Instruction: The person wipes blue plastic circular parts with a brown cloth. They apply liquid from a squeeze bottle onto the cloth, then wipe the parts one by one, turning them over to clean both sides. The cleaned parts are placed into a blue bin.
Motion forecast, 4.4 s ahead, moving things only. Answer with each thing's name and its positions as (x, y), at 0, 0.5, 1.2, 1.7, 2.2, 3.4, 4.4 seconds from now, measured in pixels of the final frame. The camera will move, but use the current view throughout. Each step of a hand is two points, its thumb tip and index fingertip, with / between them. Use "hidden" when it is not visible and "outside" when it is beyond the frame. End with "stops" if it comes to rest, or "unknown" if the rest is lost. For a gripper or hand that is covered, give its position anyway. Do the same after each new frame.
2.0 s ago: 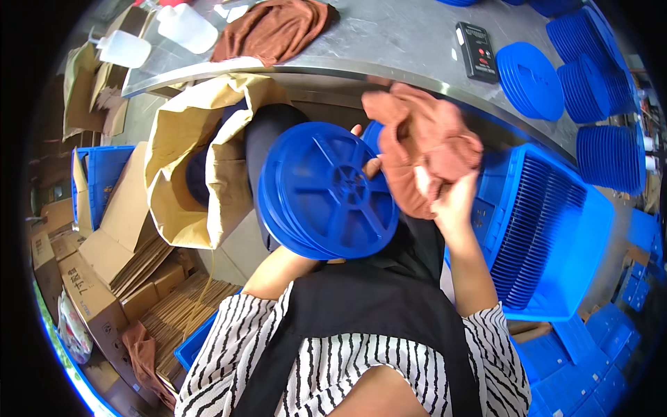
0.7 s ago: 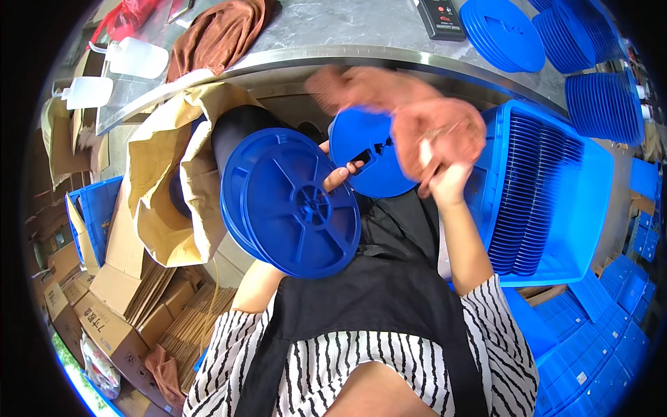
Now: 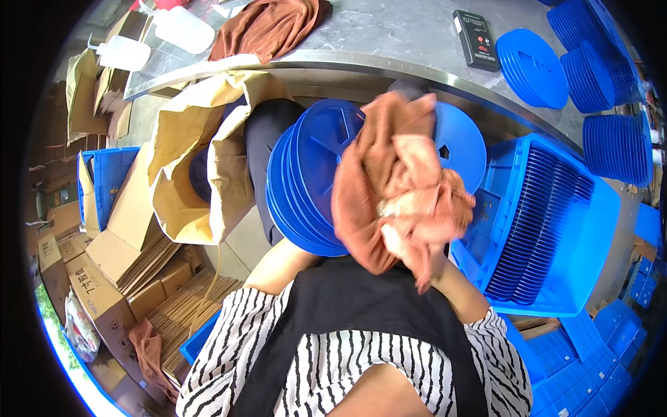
bundled brown cloth: (398, 190) (439, 144) (430, 105) (431, 169) (459, 111) (501, 163) (422, 183)
stack of blue plastic discs: hidden hidden hidden (322, 195) (339, 171) (371, 26) (363, 37)
right hand: (418, 193)/(436, 148) (433, 153)/(470, 137) (413, 125)/(451, 108) (437, 185)/(461, 162) (428, 131)/(422, 103) (538, 178)/(522, 148) (457, 202)/(428, 155)

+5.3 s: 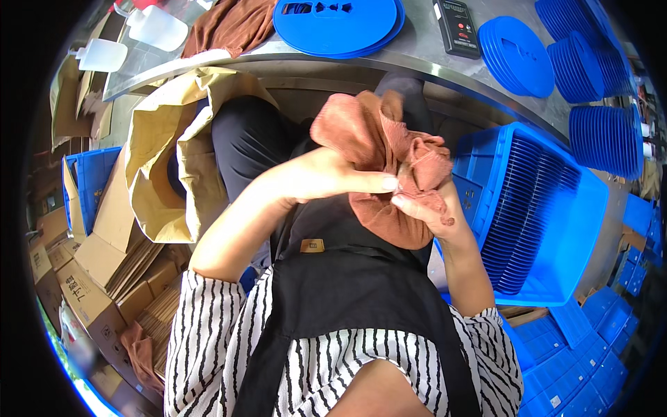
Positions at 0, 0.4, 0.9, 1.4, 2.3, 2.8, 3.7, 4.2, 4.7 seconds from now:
bundled brown cloth: (388, 165) (385, 175) (389, 174) (395, 192) (380, 179) (380, 176) (377, 170) (376, 170) (382, 186)
left hand: (395, 188)/(402, 159) (372, 188)/(376, 149) (389, 189)/(391, 156) (393, 227)/(408, 182) (389, 206)/(374, 125) (391, 205)/(384, 150) (386, 215)/(395, 164) (384, 192)/(370, 123) (389, 214)/(400, 190)
right hand: (396, 202)/(404, 150) (388, 203)/(401, 146) (386, 201)/(400, 151) (398, 218)/(391, 163) (419, 193)/(446, 168) (400, 226)/(398, 218) (399, 182)/(410, 174) (453, 191)/(440, 188) (380, 226)/(369, 196)

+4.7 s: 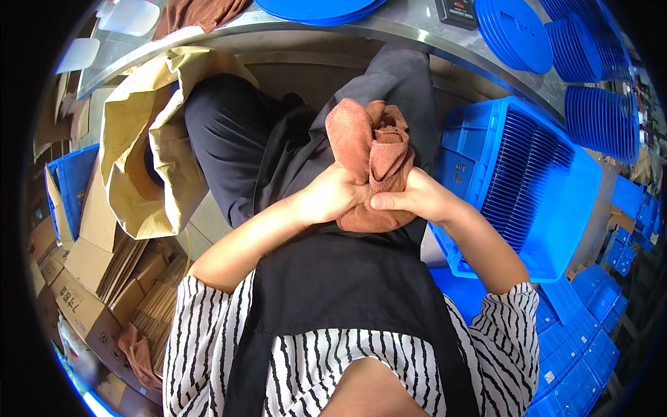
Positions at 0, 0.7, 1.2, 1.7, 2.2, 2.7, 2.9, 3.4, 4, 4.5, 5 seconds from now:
bundled brown cloth: (372, 162) (371, 152) (375, 199) (363, 206) (376, 153) (301, 140) (293, 124) (284, 109) (234, 128) (144, 159) (76, 110)
left hand: (381, 192)/(392, 165) (347, 204)/(353, 170) (391, 192)/(391, 171) (383, 176)/(387, 154) (326, 81)/(316, 80) (323, 181)/(331, 113) (319, 152)/(315, 83) (304, 135)/(290, 102) (257, 162)/(247, 108) (153, 162)/(153, 124) (64, 123)/(63, 113)
right hand: (372, 205)/(359, 173) (382, 181)/(372, 144) (369, 192)/(359, 157) (366, 209)/(345, 184) (390, 177)/(365, 140) (316, 194)/(316, 130) (307, 177)/(303, 120) (310, 130)/(307, 80) (257, 105)/(252, 96) (138, 112)/(137, 74) unknown

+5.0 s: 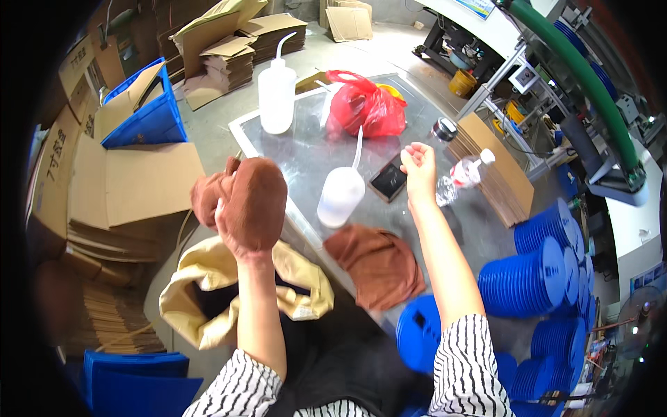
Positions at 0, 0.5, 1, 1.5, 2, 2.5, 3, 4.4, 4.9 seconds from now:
bundled brown cloth: (245, 203) (257, 198) (265, 178) (227, 222) (195, 365) (266, 398) (282, 408) (249, 416) (309, 402)
tape dispenser with yellow roll: (391, 94) (391, 94) (391, 101) (462, 80) (374, 374) outside (352, 415) (359, 367) (363, 333)
red plastic bag: (366, 108) (347, 108) (365, 122) stops
left hand: (229, 196)/(232, 168) (233, 197)/(242, 175) (245, 177)/(248, 158) (215, 206)/(201, 187) (192, 391)/(218, 334) outside/(284, 378) outside/(309, 393) outside/(269, 411) outside/(317, 398)
right hand: (403, 149)/(412, 144) (381, 95)/(381, 100) (386, 110)/(395, 101) (498, 104)/(479, 78) (431, 387)/(370, 358) outside/(360, 416) outside/(368, 409) (375, 394)/(377, 366) (356, 372)/(365, 352)

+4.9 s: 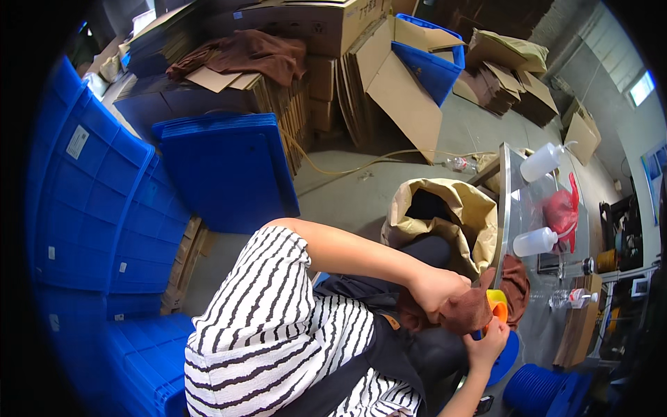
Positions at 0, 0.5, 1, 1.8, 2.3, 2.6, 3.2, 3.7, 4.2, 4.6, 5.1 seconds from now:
bundled brown cloth: (461, 311) (456, 311) (464, 285) (477, 287) (457, 288) (444, 278) (452, 293) (448, 282) (436, 275) (415, 274) (397, 269)
tape dispenser with yellow roll: (495, 310) (484, 309) (468, 314) (441, 323) (442, 331) (459, 334) (473, 317) (456, 320) (443, 331) (456, 321) (476, 313)
left hand: (433, 323)/(467, 312) (442, 306)/(459, 304) (446, 271)/(473, 266) (441, 300)/(491, 270) (447, 294)/(481, 265) (430, 283)/(457, 258) (442, 293)/(468, 269) (431, 282)/(472, 266) (442, 293)/(451, 295) (422, 280)/(428, 274) (401, 277)/(423, 262)
right hand: (463, 329)/(487, 320) (455, 320)/(479, 316) (441, 318)/(466, 315) (435, 325)/(449, 325) (423, 355)/(459, 341) (441, 356)/(471, 339) (441, 327)/(467, 319) (433, 334)/(461, 327) (422, 362)/(462, 339) (444, 345)/(470, 330) (463, 336)/(487, 317)

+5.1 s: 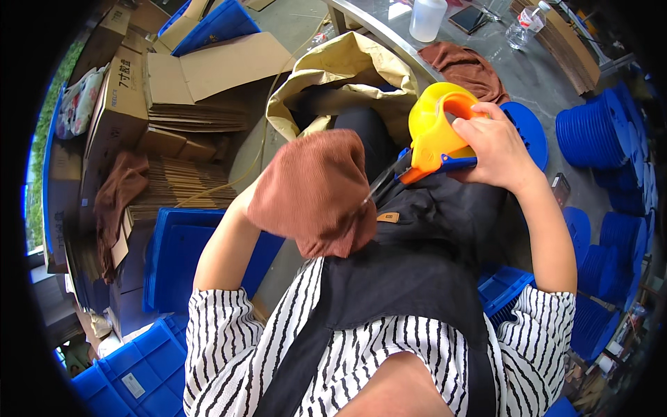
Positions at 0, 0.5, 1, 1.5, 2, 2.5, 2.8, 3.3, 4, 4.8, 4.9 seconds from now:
bundled brown cloth: (316, 193) (314, 189) (272, 177) (396, 181) (269, 164) (293, 128) (315, 130) (411, 137) (466, 149) (458, 154) (458, 155)
tape dispenser with yellow roll: (440, 133) (457, 86) (476, 94) (434, 78) outside (384, 9) stops
strip of clear tape: (381, 185) (382, 160) (375, 146) (409, 212) (302, 122) (323, 120) (347, 128) (435, 151) (467, 171) (465, 183) (465, 186)
left hand: (324, 196)/(331, 158) (334, 181)/(350, 155) (301, 174)/(293, 179) (410, 185)/(423, 164) (253, 164)/(285, 135) (289, 137)/(306, 95) (313, 143)/(333, 99) (412, 154)/(425, 105) (463, 152)/(461, 122) (461, 160)/(466, 132) (459, 166)/(463, 130)
right hand: (456, 166)/(453, 126) (470, 124)/(475, 83) (486, 129)/(491, 96) (419, 108)/(424, 85) (353, 19)/outside (330, 98)/(304, 74) (372, 105)/(375, 97) (446, 125)/(450, 119) (487, 161)/(487, 155) (489, 194)/(498, 197) (491, 192)/(500, 196)

